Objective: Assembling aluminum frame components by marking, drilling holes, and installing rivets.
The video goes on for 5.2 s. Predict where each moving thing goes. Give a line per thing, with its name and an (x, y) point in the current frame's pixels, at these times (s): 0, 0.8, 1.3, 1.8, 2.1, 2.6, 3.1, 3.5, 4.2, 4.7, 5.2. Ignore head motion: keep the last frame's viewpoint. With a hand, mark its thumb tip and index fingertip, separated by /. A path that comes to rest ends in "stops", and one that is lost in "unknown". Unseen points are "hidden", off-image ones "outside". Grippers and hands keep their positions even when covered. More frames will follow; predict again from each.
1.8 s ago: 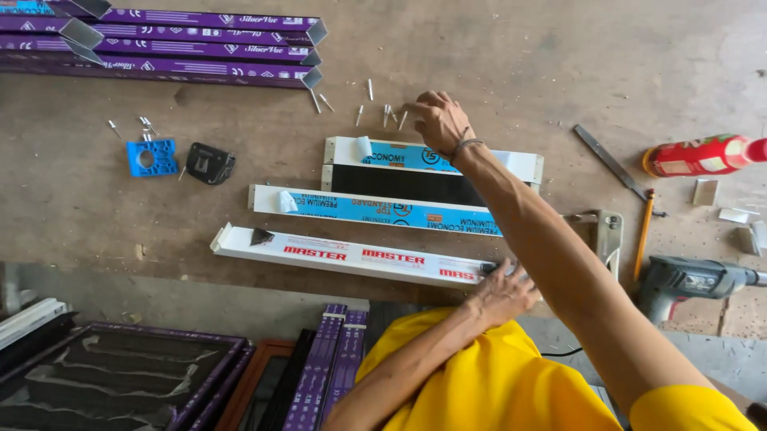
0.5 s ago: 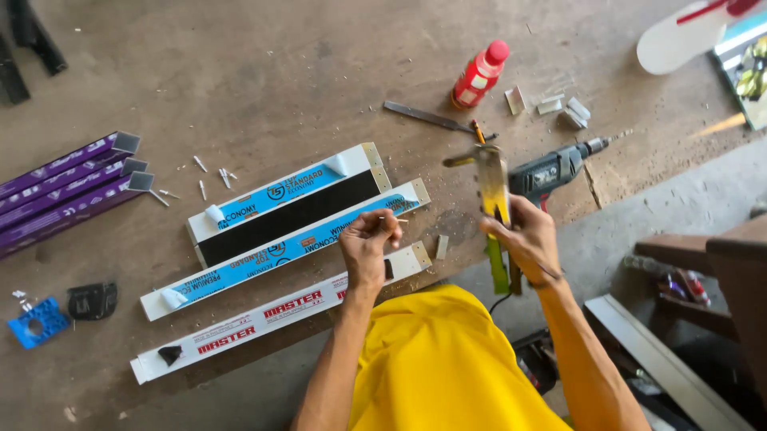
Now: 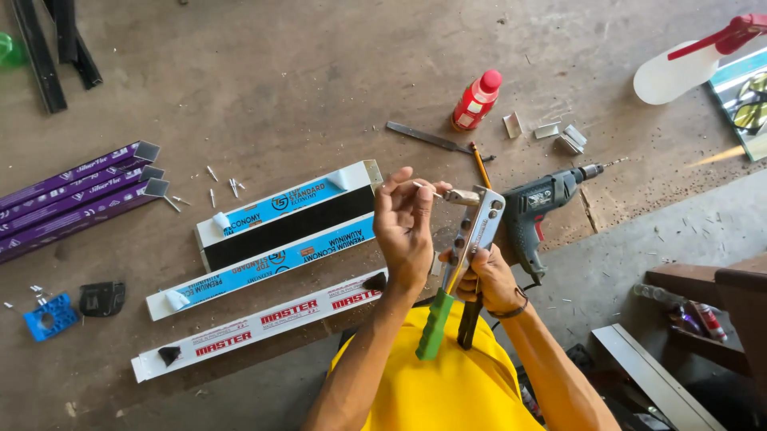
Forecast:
white MASTER aluminum tube: (273, 321) (273, 321) (281, 318) (275, 320) (268, 317) (260, 315) (263, 308) (275, 283) (296, 271) (290, 309) (287, 299)
green-handled rivet gun: (467, 257) (437, 241) (474, 218) (466, 220) (466, 220) (466, 220) (466, 220) (482, 228) (459, 293) (468, 300) (467, 281)
small aluminum angle bracket: (437, 263) (437, 263) (437, 263) (437, 263) (427, 259) (412, 277) hidden hidden hidden (451, 240) (457, 211)
silver blind rivet: (436, 194) (387, 177) (432, 172) (474, 168) (474, 168) (474, 168) (474, 168) (472, 176) (422, 238) hidden hidden
left hand: (426, 192)/(412, 169) (409, 187)/(375, 168) (437, 257)/(431, 231) (403, 297)/(414, 264) (389, 298)/(407, 274) (382, 294)/(407, 263) (383, 280)/(403, 270) (376, 255)/(392, 236) (396, 240)/(411, 217) (423, 277)/(440, 261) (447, 242)/(430, 239)
right hand: (483, 254)/(449, 263) (423, 269)/(431, 277) (464, 234)/(489, 220) (447, 268)/(437, 253) (423, 277)/(433, 254) (419, 275)/(418, 287) (441, 233)/(447, 213) (470, 247)/(488, 218) (444, 310)/(449, 287) (426, 294)/(436, 278) (446, 281)/(452, 262)

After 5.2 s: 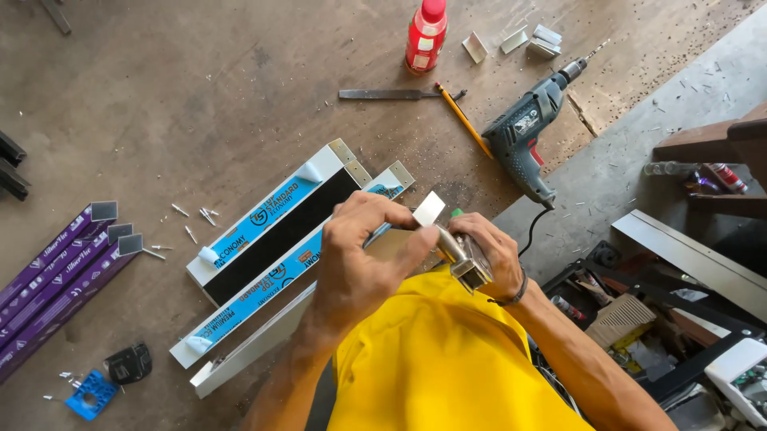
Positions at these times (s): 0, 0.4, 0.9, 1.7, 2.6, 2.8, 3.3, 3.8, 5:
white MASTER aluminum tube: (300, 314) (298, 306) (305, 312) (311, 292) (301, 254) (315, 278) (336, 293) (310, 261) (327, 265)
green-handled rivet gun: (469, 261) (465, 259) (472, 261) (468, 242) (445, 220) (463, 241) (475, 244) (463, 227) (490, 248)
small aluminum angle bracket: (428, 208) (423, 182) (434, 212) (429, 182) (405, 159) (427, 190) (449, 213) (417, 162) hidden
left hand: (433, 231)/(414, 232) (400, 205)/(404, 219) (415, 218)/(400, 246) (429, 224)/(422, 203) (396, 178)/(411, 159) (420, 221)/(431, 183) (441, 245)/(452, 226) (408, 183)/(418, 161) (440, 191)/(449, 172)
right hand: (449, 256)/(449, 232) (455, 260)/(446, 225) (447, 247)/(445, 232) (437, 244)/(445, 224) (445, 232)/(441, 210) (458, 240)/(449, 227) (472, 245)/(458, 236) (466, 250)/(463, 229) (512, 287)/(486, 245)

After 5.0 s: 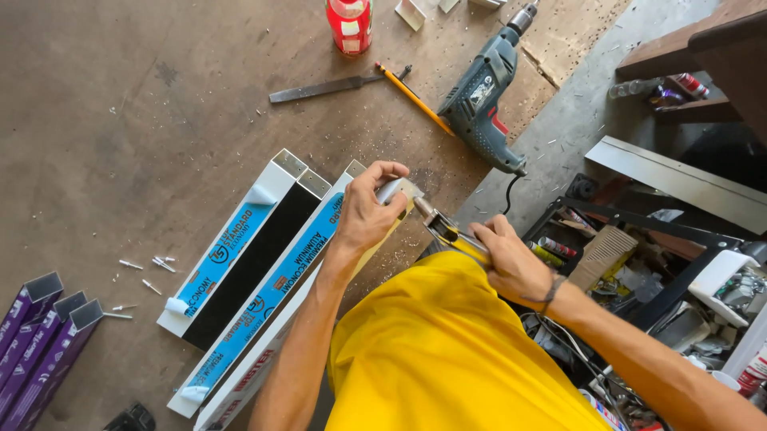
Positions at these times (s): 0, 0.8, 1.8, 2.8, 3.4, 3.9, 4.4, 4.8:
white MASTER aluminum tube: (300, 305) (303, 313) (298, 327) (306, 331) (284, 338) stops
green-handled rivet gun: (467, 243) (467, 249) (458, 240) (494, 242) (534, 240) (491, 251) (429, 238) (436, 234)
silver blind rivet: (131, 265) (131, 265) (131, 265) (131, 265) (131, 265) (200, 256) (330, 239) (365, 223)
left hand: (403, 196)/(408, 173) (409, 207)/(418, 191) (398, 204)/(407, 187) (411, 206)/(419, 192) (377, 200)/(392, 167) (139, 247)/(136, 251) (311, 226)/(309, 219) (352, 214)/(343, 206)
right hand: (497, 272)/(464, 233) (488, 268)/(479, 240) (450, 253)/(466, 245) (487, 262)/(498, 243) (545, 262)/(560, 269) (488, 248)/(465, 243) (443, 235)/(409, 247) (444, 230)/(418, 251)

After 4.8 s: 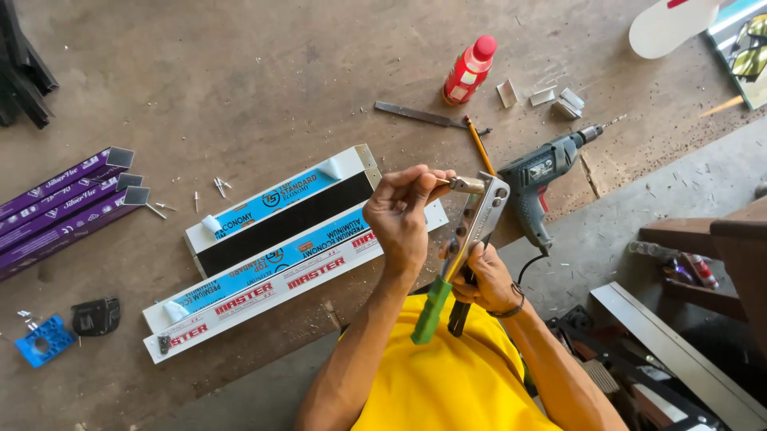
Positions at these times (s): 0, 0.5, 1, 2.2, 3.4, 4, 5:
white MASTER aluminum tube: (300, 281) (300, 281) (298, 282) (317, 292) (309, 296) (322, 287) (311, 305)
green-handled rivet gun: (469, 245) (460, 222) (503, 238) (530, 266) (491, 267) (469, 283) (492, 274)
long blue-labeled aluminum tube: (288, 257) (288, 257) (288, 257) (305, 262) (286, 275) stops
silver blind rivet: (445, 181) (400, 148) (451, 196) (475, 221) hidden hidden hidden
left hand: (433, 175)/(429, 167) (436, 174)/(394, 150) (442, 226)/(430, 200) (480, 249)/(461, 223) (464, 246)/(457, 220) (467, 239)/(470, 207) (465, 244)/(451, 217)
right hand: (478, 244)/(445, 256) (452, 246)/(458, 242) (491, 244)/(510, 258) (518, 276)/(539, 289) (491, 283)/(501, 271) (478, 309)/(484, 285) (481, 291)/(496, 287)

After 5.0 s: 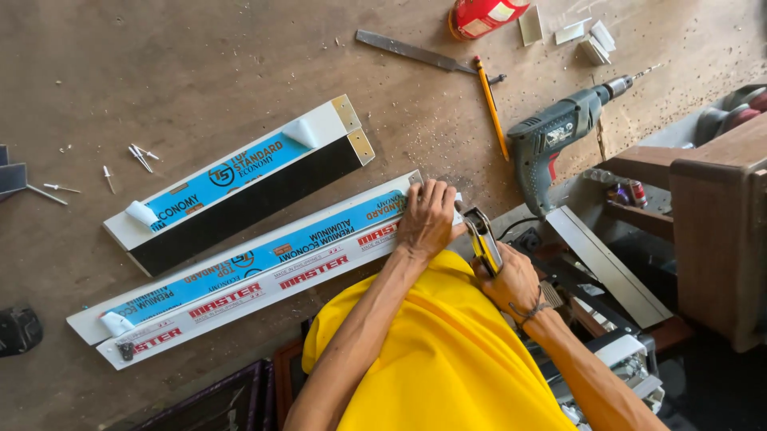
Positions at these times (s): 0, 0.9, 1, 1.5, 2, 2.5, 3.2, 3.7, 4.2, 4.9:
white MASTER aluminum tube: (288, 285) (284, 282) (284, 280) (285, 280) (282, 280) (286, 279) (289, 287) (290, 284) (319, 286) (363, 327)
green-handled rivet gun: (488, 248) (496, 253) (496, 248) (492, 244) (490, 243) (491, 238) (492, 251) (491, 245) (553, 286) (495, 193)
left hand: (464, 219)/(451, 192) (462, 222)/(453, 195) (461, 223)/(453, 195) (463, 222)/(453, 196) (464, 222)/(454, 194) (462, 220)/(453, 196) (465, 220)/(456, 198) (465, 221)/(461, 197) (465, 239)/(463, 209) (493, 336)/(502, 285)
right hand: (477, 267)/(491, 261) (488, 276)/(496, 270) (479, 265)/(497, 259) (482, 266)/(501, 253) (472, 259)/(495, 256) (476, 256)/(488, 250) (498, 292)/(495, 283) (476, 261)/(498, 259) (551, 305)/(561, 301) (493, 225)/(498, 202)

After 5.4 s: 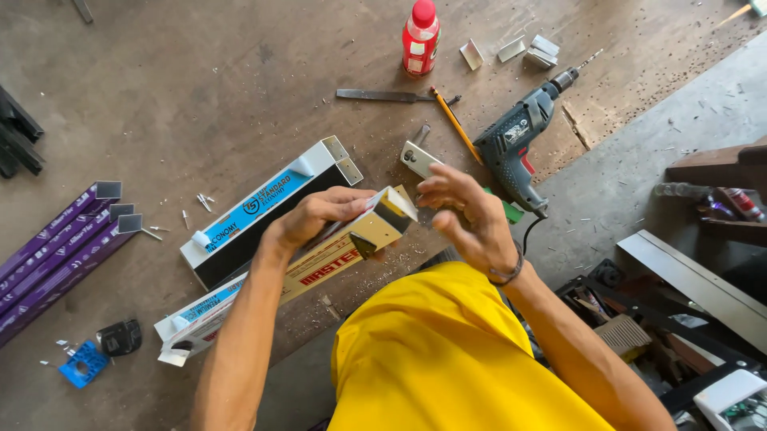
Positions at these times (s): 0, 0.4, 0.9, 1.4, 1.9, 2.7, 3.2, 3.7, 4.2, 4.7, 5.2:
white MASTER aluminum tube: (294, 275) (302, 293) (281, 293) (265, 298) (265, 298) (278, 295) (284, 293) (284, 294) (290, 290) (288, 293) (280, 295)
orange pencil: (457, 125) (457, 125) (457, 125) (457, 125) (457, 125) (457, 125) (457, 125) (457, 125) (456, 93) (414, 228) (423, 223)
small aluminum angle bracket: (401, 204) (434, 218) (415, 218) (414, 222) (414, 222) (415, 220) hidden hidden hidden hidden hidden
small aluminum angle bracket: (471, 55) (471, 55) (471, 55) (471, 55) (471, 55) (431, 155) (405, 223) (407, 222) (410, 222) (402, 226) (398, 226)
left hand: (372, 215)/(406, 227) (381, 283)/(373, 227) (352, 269)/(340, 244) (335, 254)/(321, 236) (200, 206)/(196, 199) (379, 241)/(391, 196) (379, 231)/(410, 214) (395, 221)/(401, 221) (385, 240)/(402, 216) stops
right hand: (429, 212)/(428, 170) (435, 223)/(434, 213) (420, 219)/(413, 214) (359, 206)/(352, 201) (469, 141)/(469, 136) (411, 223)/(420, 232) (401, 232)/(409, 238) (459, 150)/(465, 150) (465, 115)/(469, 116) (404, 238)/(414, 237) (410, 242)/(408, 236)

